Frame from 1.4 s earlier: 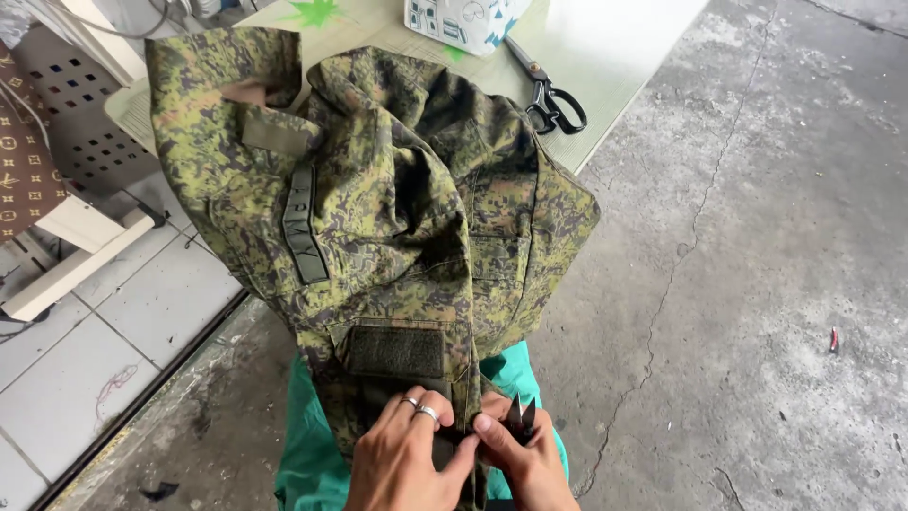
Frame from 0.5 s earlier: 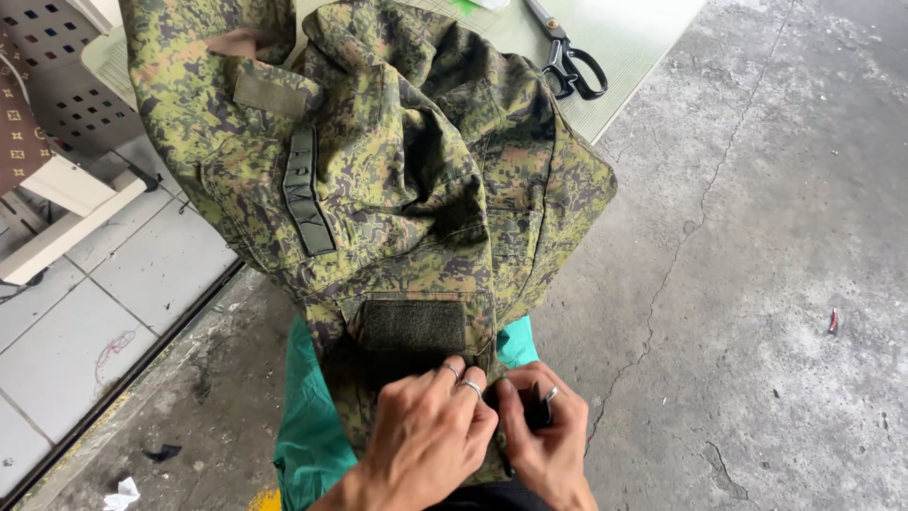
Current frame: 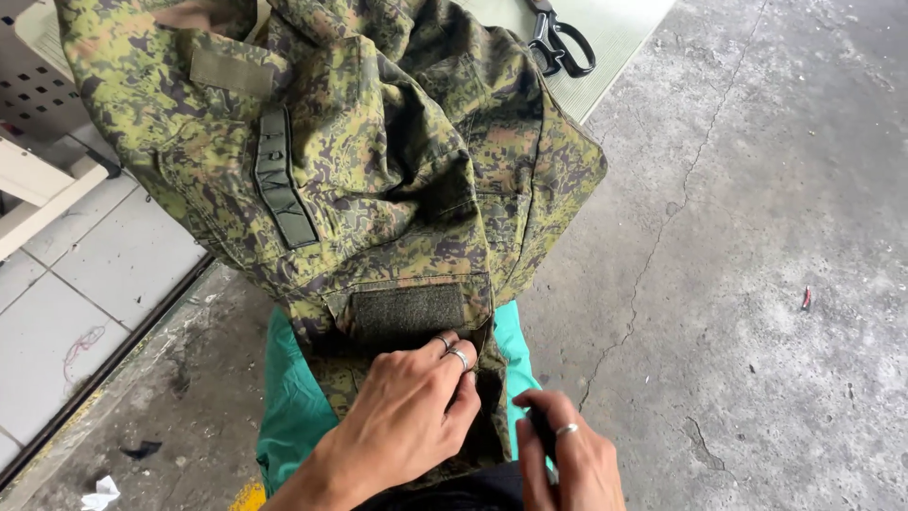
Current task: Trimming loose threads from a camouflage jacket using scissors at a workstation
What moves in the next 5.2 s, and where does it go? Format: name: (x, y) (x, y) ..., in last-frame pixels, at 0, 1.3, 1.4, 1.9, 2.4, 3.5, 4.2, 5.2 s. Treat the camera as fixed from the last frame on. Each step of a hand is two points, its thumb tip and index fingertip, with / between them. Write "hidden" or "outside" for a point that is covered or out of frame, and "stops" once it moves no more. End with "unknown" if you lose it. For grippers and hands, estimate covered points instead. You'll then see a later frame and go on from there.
small black thread snips: (542, 429) (489, 395) (487, 393) (521, 382) (523, 386) (516, 385) (497, 356) (516, 363)
left hand: (470, 377)/(465, 382) (466, 372)/(461, 379) (465, 371)/(460, 378) (475, 382)/(462, 381) (477, 385)/(465, 375) (475, 337)/(477, 329) (475, 337)/(476, 334) (483, 339)/(461, 346)
right hand: (518, 423)/(515, 405) (478, 383)/(483, 379) (475, 381)/(481, 376) (478, 376)/(508, 393) (495, 369)/(500, 386) (496, 379)/(506, 364) (485, 346)/(494, 340) (489, 343)/(484, 351)

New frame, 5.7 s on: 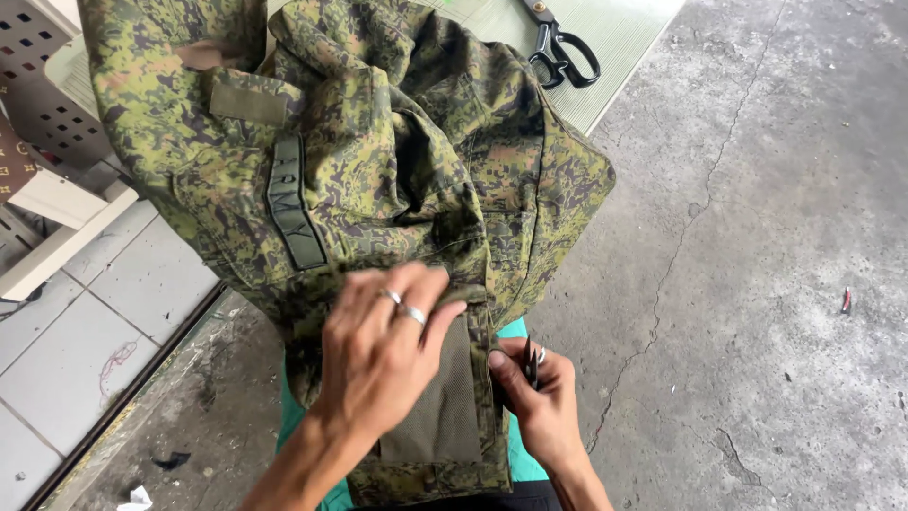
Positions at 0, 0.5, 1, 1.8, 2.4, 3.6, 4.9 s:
camouflage army jacket: (379, 199) (377, 196) (371, 199) (357, 203) (367, 207) (383, 206) (390, 199)
small black thread snips: (531, 366) (556, 401) (532, 378) (550, 369) (549, 308) (563, 297) (582, 372)
left hand: (458, 299)/(443, 285) (457, 370)/(458, 357) (445, 388)/(447, 373) (432, 337)/(453, 285) (441, 322)/(460, 268) (470, 318)/(478, 286) (481, 284)/(475, 233)
right hand: (492, 358)/(488, 369) (512, 368)/(508, 374) (505, 372)/(491, 377) (519, 358)/(506, 376) (515, 316)/(539, 343) (525, 296)/(527, 325) (525, 364)/(534, 320)

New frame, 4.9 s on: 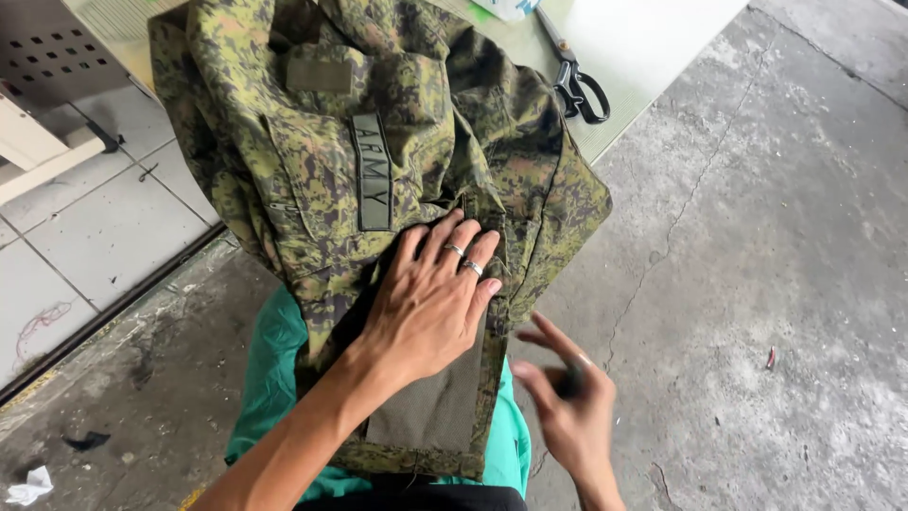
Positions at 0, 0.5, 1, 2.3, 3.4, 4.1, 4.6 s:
camouflage army jacket: (421, 187) (423, 189) (422, 178) (433, 183) (460, 194) (453, 192) (468, 193)
small black thread snips: (570, 379) (558, 330) (517, 353) (540, 351) (547, 370) (531, 360) (564, 345)
left hand: (496, 281)/(494, 233) (495, 280)/(495, 230) (497, 286)/(498, 235) (521, 294)/(510, 298) (548, 351)/(538, 320) (520, 325)/(514, 303) (548, 295)/(542, 300)
right hand: (519, 365)/(530, 326) (519, 321)/(508, 341) (535, 358)/(499, 350) (522, 353)/(527, 349) (511, 355)/(507, 365) (503, 340)/(493, 338) (540, 315)/(529, 323)

